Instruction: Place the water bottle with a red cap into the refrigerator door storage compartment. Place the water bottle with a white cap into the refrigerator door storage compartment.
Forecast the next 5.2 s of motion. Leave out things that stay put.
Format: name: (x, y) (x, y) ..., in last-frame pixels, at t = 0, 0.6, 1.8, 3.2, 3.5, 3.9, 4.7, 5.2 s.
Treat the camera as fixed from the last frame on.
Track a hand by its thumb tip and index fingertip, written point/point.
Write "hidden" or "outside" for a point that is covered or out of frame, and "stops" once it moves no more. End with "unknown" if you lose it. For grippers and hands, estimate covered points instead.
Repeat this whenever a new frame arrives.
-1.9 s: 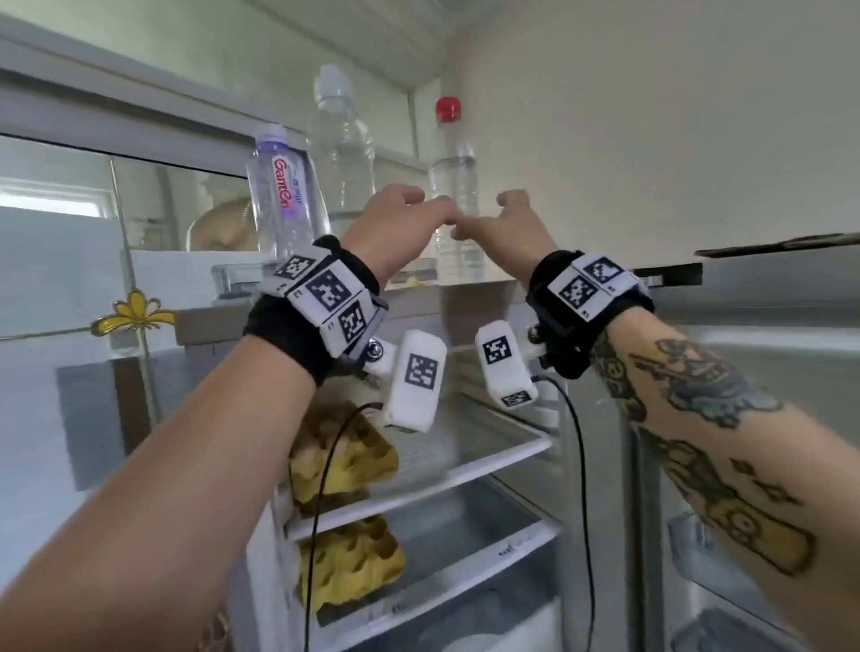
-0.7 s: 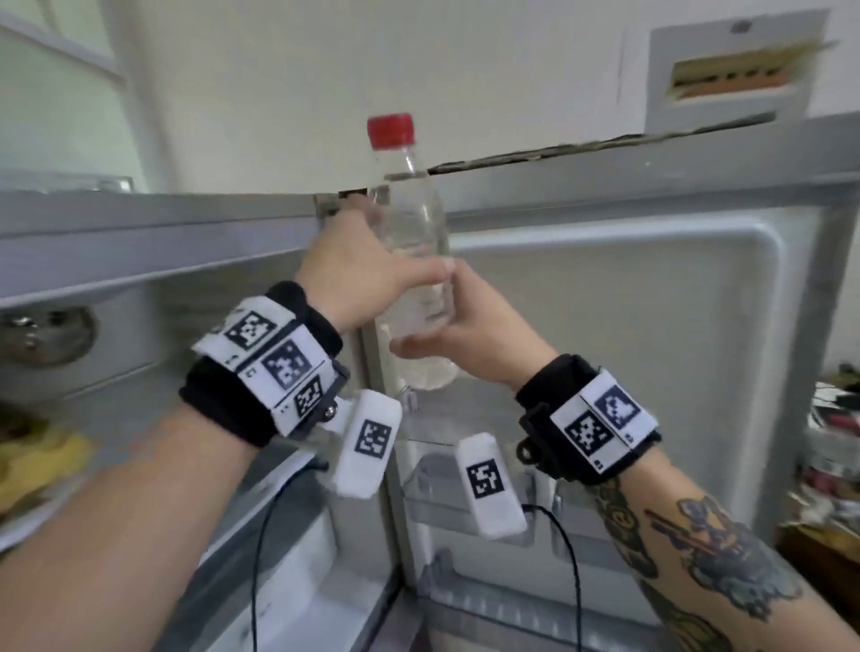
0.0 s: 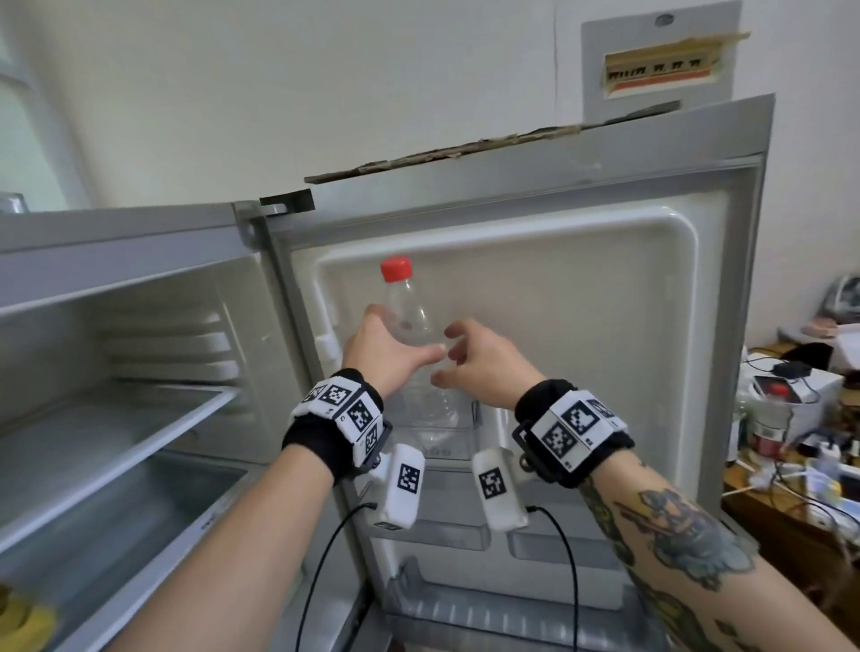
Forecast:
clear water bottle with red cap: (417, 352) (435, 359) hidden (430, 357) stops
clear water bottle with white cap: outside outside outside (322, 346) (353, 324) (378, 349) (391, 346) (389, 346)
left hand: (451, 348)/(399, 320) (475, 357)/(444, 344) outside (359, 349)/(296, 328) (384, 324)/(324, 306) (409, 349)/(361, 327) (413, 373)/(379, 345) (413, 376)/(379, 353)
right hand: (436, 375)/(447, 333) (484, 384)/(461, 361) outside (411, 389)/(445, 338) (417, 387)/(465, 329) (417, 394)/(444, 348) stops

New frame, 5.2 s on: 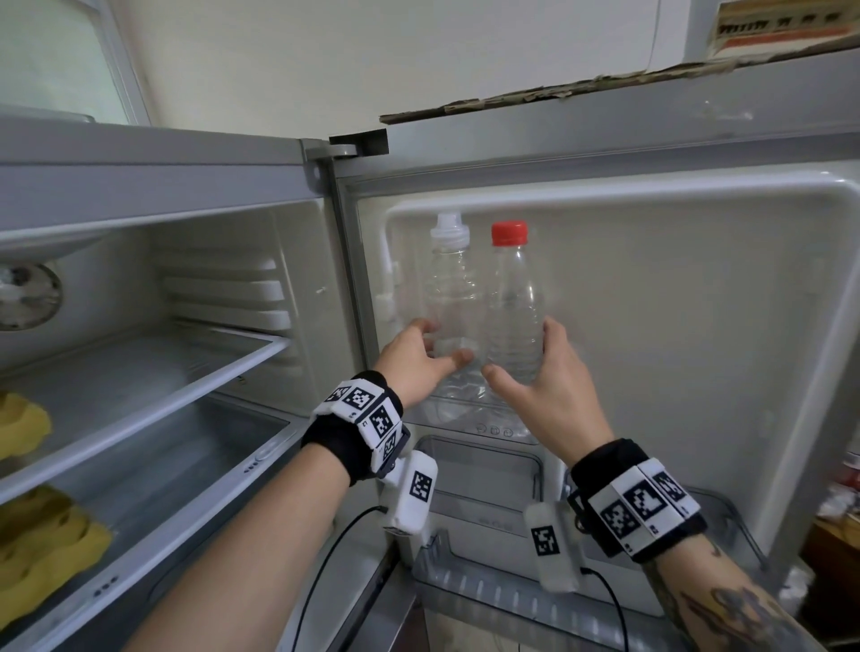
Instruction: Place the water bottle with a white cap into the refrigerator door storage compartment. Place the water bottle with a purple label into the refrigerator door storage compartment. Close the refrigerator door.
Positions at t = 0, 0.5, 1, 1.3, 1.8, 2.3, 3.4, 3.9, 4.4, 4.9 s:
water bottle with purple label: outside outside outside outside outside (145, 190) (403, 342) (378, 354) (126, 497) (126, 497)
left hand: (479, 349)/(439, 320) (432, 332)/(407, 309) outside outside outside (251, 213)/(176, 180) (440, 364)/(398, 333) (432, 402)/(388, 363) (412, 476)/(381, 427) (433, 642)/(401, 523)
right hand: (485, 366)/(518, 324) (472, 342)/(547, 272) outside/(57, 75) outside outside (312, 336)/(326, 293) (481, 394)/(548, 335) (477, 395)/(552, 338) (445, 451)/(524, 378) outside/(610, 650)

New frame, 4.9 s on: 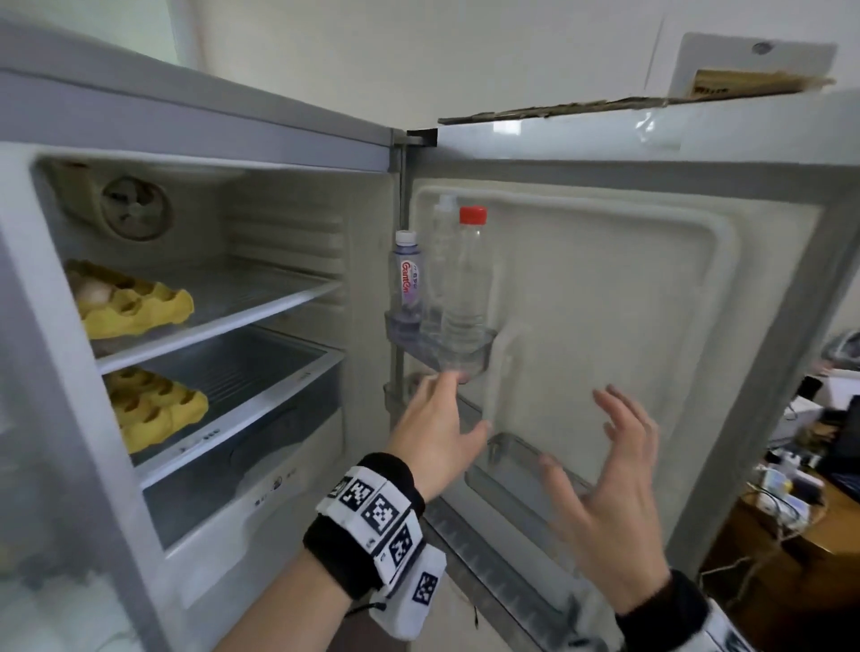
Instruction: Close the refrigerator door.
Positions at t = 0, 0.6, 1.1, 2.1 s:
grey refrigerator door: (591, 363) (497, 400) (385, 440) (90, 426)
left hand: (490, 416)/(468, 368) (729, 472)/(567, 347) (569, 532)/(407, 413) (157, 492)/(47, 409)
right hand: (540, 454)/(587, 392) (640, 507)/(665, 463) (474, 609)/(549, 504) (131, 559)/(190, 486)

